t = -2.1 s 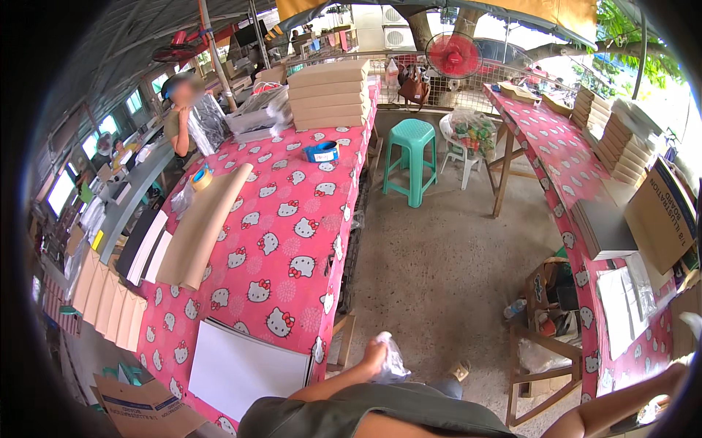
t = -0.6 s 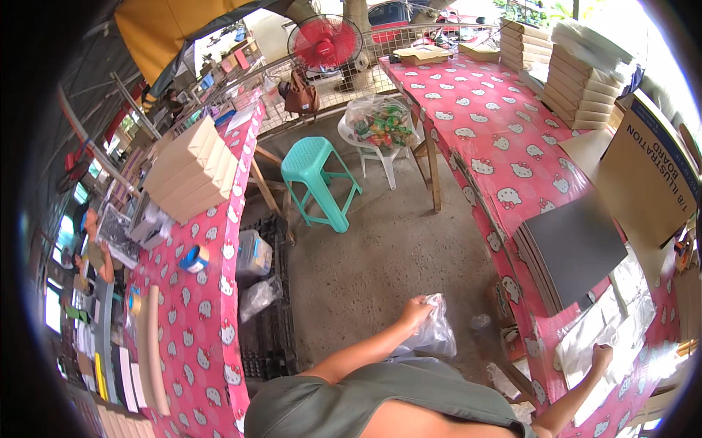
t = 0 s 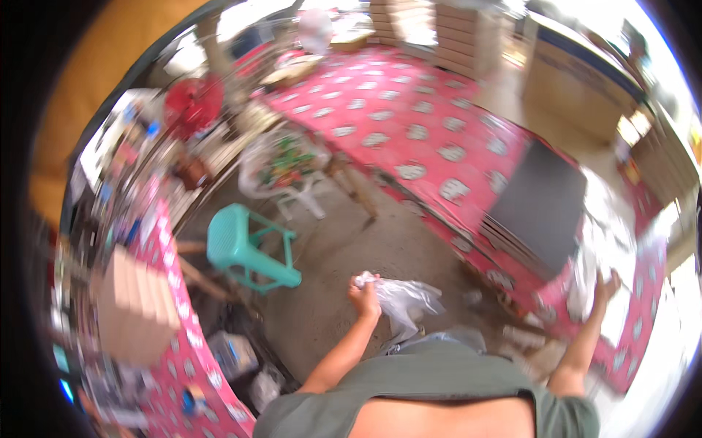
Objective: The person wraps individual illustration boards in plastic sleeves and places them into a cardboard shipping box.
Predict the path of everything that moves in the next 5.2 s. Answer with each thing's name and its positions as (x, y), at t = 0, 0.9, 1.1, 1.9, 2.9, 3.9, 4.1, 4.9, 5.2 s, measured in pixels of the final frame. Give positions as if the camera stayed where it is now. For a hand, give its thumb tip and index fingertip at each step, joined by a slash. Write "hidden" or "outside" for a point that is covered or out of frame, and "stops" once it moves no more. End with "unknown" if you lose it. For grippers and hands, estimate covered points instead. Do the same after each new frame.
clear plastic sleeve: (404, 301) (561, 313) (562, 303) (562, 309) (491, 300) (485, 306) (456, 302) (511, 310) (491, 304)
left hand: (375, 275)/(370, 273) (575, 283)/(586, 272) (573, 279)/(583, 259) (579, 275)/(590, 253) (476, 257)/(478, 257) (421, 285)/(427, 292) (373, 258)/(392, 263) (458, 286)/(467, 280) (449, 238)/(466, 247)
right hand: (605, 274)/(618, 272) (626, 254)/(629, 249) (603, 232)/(602, 218) (596, 254)/(601, 236) (502, 264)/(506, 264) (520, 273)/(517, 278) (508, 300)/(501, 301) (571, 305)/(565, 303) (525, 332)/(520, 326)

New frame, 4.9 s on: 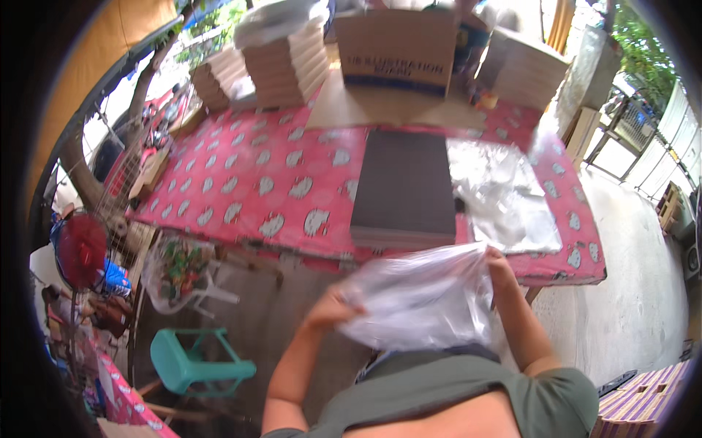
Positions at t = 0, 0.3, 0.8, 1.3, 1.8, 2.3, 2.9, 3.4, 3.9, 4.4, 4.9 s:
clear plastic sleeve: (422, 300) (400, 306) (390, 284) (426, 218) (420, 227) (422, 300) (407, 138) (404, 145) (396, 144) (415, 241) (418, 260)
black-and-white illustration board: (405, 183) (405, 183) (405, 183) (405, 183) (405, 183) (406, 231) (408, 133) (405, 128) (399, 126) (415, 245) (418, 266)
left hand: (359, 310)/(366, 298) (321, 276)/(343, 273) (336, 265)/(343, 257) (370, 209)/(366, 207) (366, 219)/(361, 218) (363, 289)/(362, 287) (330, 119)/(334, 113) (346, 147)/(341, 146) (344, 158)/(324, 142) (359, 247)/(341, 227) (352, 289)/(345, 276)
right hand: (480, 260)/(472, 262) (454, 306)/(447, 304) (450, 275)/(448, 273) (471, 223)/(472, 224) (470, 229)/(472, 233) (480, 281)/(475, 278) (488, 111)/(484, 113) (460, 133)/(461, 138) (461, 153)/(473, 140) (469, 222)/(465, 220) (473, 269)/(478, 254)

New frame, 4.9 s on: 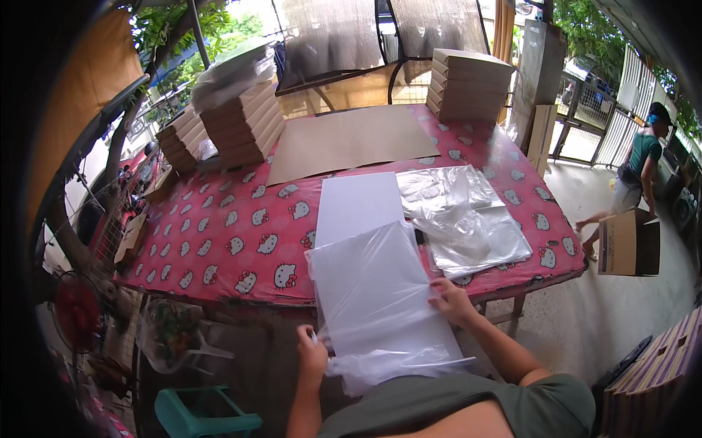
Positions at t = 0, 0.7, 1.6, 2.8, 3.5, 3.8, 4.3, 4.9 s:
clear plastic sleeve: (378, 301) (377, 304) (365, 317) (321, 289) (272, 252) stops
clear plastic sleeve: hidden hidden hidden (330, 388) (330, 388) (362, 356) (456, 322) (541, 296)
black-and-white illustration board: (378, 307) (377, 306) (365, 316) (320, 290) (272, 252) stops
left hand: (321, 339)/(311, 328) (343, 352)/(321, 333) (310, 403)/(307, 390) (283, 352)/(281, 352) (292, 378)/(274, 358) (317, 351)/(305, 324) (407, 300)/(409, 296) (515, 290)/(512, 294)
right hand: (432, 299)/(435, 284) (425, 303)/(430, 284) (439, 344)/(439, 325) (381, 335)/(382, 339) (303, 364)/(293, 339) (343, 335)/(340, 330) (437, 298)/(443, 292) (539, 268)/(538, 266)

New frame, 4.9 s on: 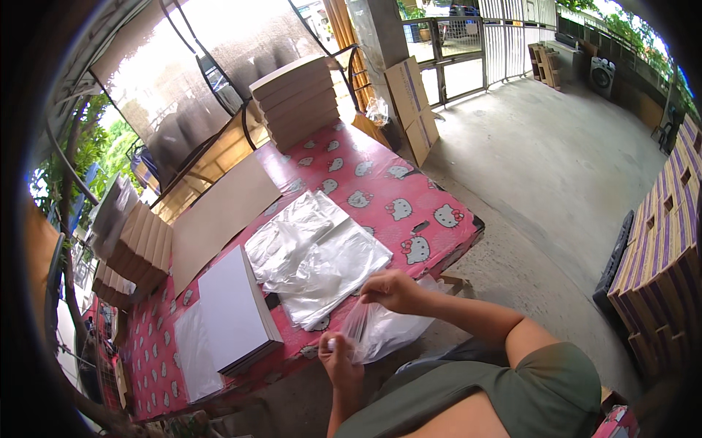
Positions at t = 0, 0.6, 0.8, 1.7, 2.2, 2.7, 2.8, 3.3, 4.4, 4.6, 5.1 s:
clear plastic sleeve: (382, 328) (361, 332) (354, 332) (261, 389) (266, 387) (250, 350) (253, 347) (280, 383) (284, 381) (281, 379) (239, 380)
black-and-white illustration board: (234, 309) (234, 309) (234, 309) (234, 309) (234, 309) (230, 311) (233, 308) (246, 345) (251, 342) (253, 346) (198, 320)
left hand: (338, 338)/(339, 343) (291, 348)/(300, 341) (247, 361)/(255, 328) (212, 412)/(219, 401) (226, 396)/(230, 395) (219, 360)/(222, 361) (220, 357)/(224, 358) (247, 401)/(244, 396) (242, 385)/(247, 387) (239, 381)/(244, 379) (203, 390)/(204, 386)
right hand: (362, 301)/(363, 297) (420, 276)/(417, 283) (411, 292)/(406, 296) (292, 366)/(288, 363) (284, 355)/(287, 355) (275, 324)/(276, 310) (276, 322)/(278, 310) (304, 361)/(305, 359) (299, 341)/(309, 346) (292, 340)/(298, 341) (265, 337)/(261, 331)

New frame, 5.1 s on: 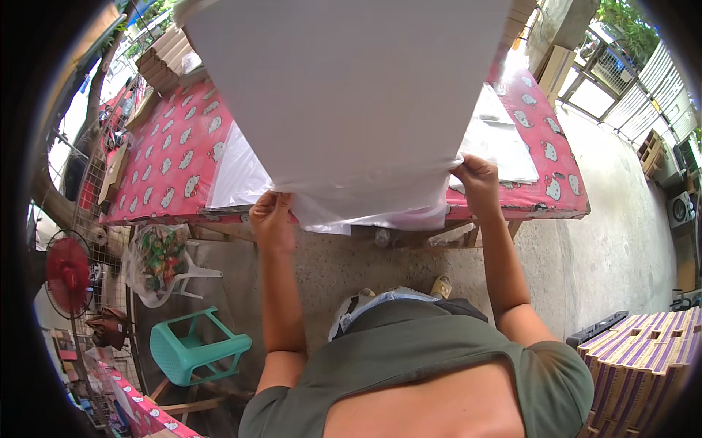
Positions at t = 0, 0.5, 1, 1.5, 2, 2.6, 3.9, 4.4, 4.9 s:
clear plastic sleeve: (371, 197) (362, 196) (366, 196) (380, 166) (375, 165) (376, 199) (370, 192) (359, 72) (320, 92)
black-and-white illustration board: (356, 99) (364, 121) (366, 131) (381, 191) (385, 205) (375, 210) (367, 192) (356, 73) (317, 92)
left hand: (286, 191)/(289, 186) (258, 179)/(258, 173) (240, 192)/(233, 179) (299, 211)/(306, 197) (320, 203)/(309, 197) (314, 270)/(311, 254) (318, 280)/(308, 270) (307, 167)/(294, 159) (277, 191)/(273, 180)
right hand: (450, 165)/(447, 157) (479, 148)/(481, 138) (469, 164)/(467, 151) (447, 192)/(433, 179) (428, 210)/(435, 173) (457, 254)/(452, 230) (431, 259)/(430, 237) (408, 158)/(411, 141) (382, 160)/(385, 151)

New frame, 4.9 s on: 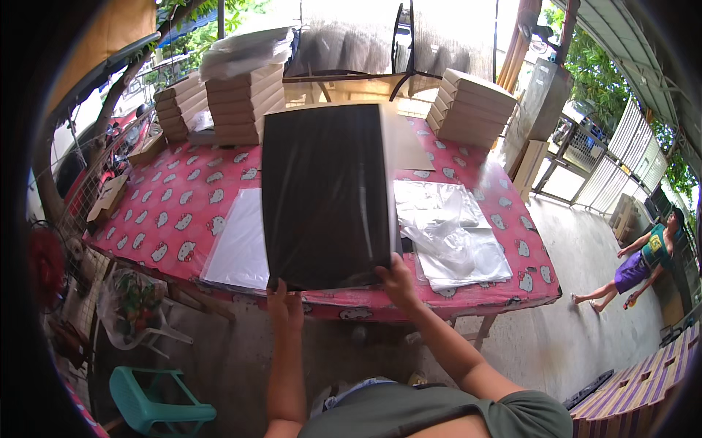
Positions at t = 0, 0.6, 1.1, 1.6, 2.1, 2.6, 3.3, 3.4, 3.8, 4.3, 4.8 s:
clear plastic sleeve: (329, 197) (257, 211) (260, 236) (259, 244) (259, 244) (259, 244) hidden hidden hidden hidden hidden
black-and-white illustration board: (327, 197) (254, 211) (258, 236) (259, 244) (259, 244) (259, 244) hidden hidden hidden hidden hidden
left hand: (277, 280)/(273, 269) (220, 267)/(226, 265) (223, 273)/(213, 276) (262, 330)/(261, 332) outside outside unknown
right hand: (375, 265)/(379, 257) (356, 305)/(357, 289) (406, 328)/(407, 320) (372, 318)/(369, 315) (273, 356)/(274, 359) outside outside outside unknown

